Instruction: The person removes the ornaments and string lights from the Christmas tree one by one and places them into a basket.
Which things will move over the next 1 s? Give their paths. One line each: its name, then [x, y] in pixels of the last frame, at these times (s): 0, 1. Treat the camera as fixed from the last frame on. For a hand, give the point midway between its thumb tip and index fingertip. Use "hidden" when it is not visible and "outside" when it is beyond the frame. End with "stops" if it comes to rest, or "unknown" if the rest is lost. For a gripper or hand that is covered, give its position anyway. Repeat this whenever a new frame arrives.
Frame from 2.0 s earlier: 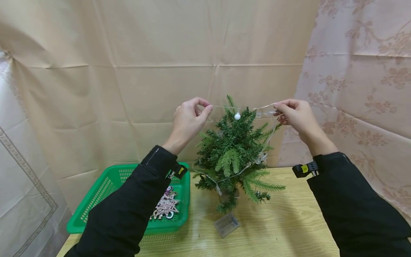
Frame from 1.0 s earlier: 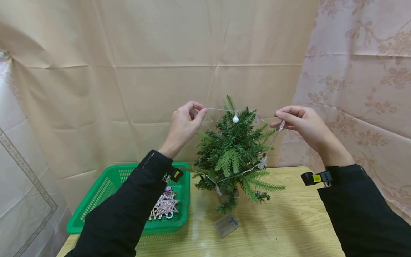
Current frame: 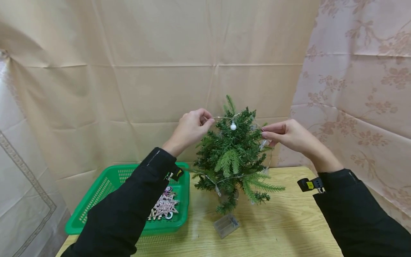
left hand: [214, 121] [220, 135]
right hand: [263, 133] [264, 107]

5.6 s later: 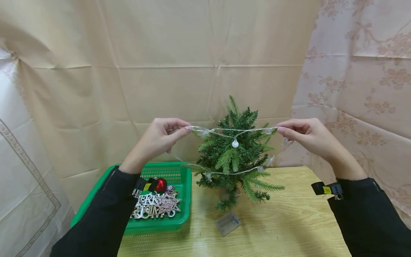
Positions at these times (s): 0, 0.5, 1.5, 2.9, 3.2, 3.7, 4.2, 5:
string lights with clear battery box: [235, 143] [237, 157] [238, 186] [235, 196] [236, 195] [237, 194] [241, 193] [238, 192]
left hand: [192, 131] [193, 147] [195, 181] [203, 192] [205, 193] [204, 193] [217, 194] [224, 195]
right hand: [279, 130] [281, 147] [276, 177] [270, 195] [271, 194] [278, 187] [277, 184] [280, 186]

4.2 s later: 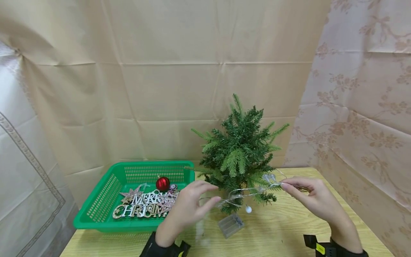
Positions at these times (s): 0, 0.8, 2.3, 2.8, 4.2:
string lights with clear battery box: [245, 195] [242, 194] [236, 194] [232, 191] [199, 198]
left hand: [221, 196] [228, 196] [222, 193] [216, 188] [191, 174]
right hand: [283, 186] [286, 188] [302, 184] [317, 178] [268, 226]

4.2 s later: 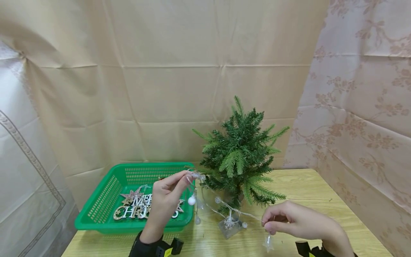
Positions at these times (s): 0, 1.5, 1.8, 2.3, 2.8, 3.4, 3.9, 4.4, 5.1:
string lights with clear battery box: [200, 198] [172, 194] [153, 188] [143, 188] [157, 194] [170, 197] [174, 199] [176, 196] [169, 184]
left hand: [192, 175] [154, 167] [145, 168] [137, 167] [158, 166] [183, 189] [183, 188] [188, 177] [163, 165]
right hand: [268, 226] [253, 227] [254, 227] [248, 216] [229, 209] [213, 182] [203, 172] [203, 181] [210, 205]

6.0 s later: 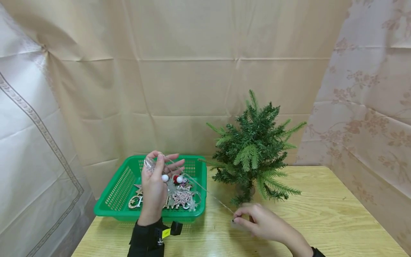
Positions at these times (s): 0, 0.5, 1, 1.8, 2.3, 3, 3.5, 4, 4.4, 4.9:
string lights with clear battery box: [173, 178] [173, 179] [171, 179] [171, 183] [178, 184] [187, 182] [191, 180] [191, 177] [192, 174] [190, 174]
left hand: [163, 154] [165, 155] [164, 155] [160, 155] [171, 155] [180, 159] [185, 160] [187, 161] stops
right hand: [234, 222] [233, 237] [232, 243] [226, 214] [221, 190] [213, 173] [206, 176] [205, 173] stops

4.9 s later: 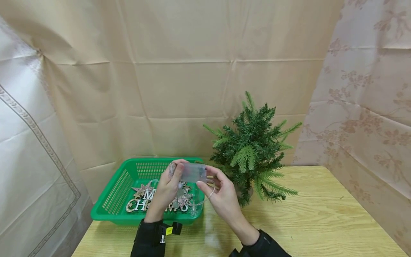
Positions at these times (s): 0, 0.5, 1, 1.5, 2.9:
string lights with clear battery box: [187, 176] [185, 174] [185, 165] [185, 167] [166, 182]
left hand: [186, 164] [183, 163] [183, 156] [188, 160] [171, 174]
right hand: [201, 174] [199, 188] [191, 214] [188, 222] [188, 222]

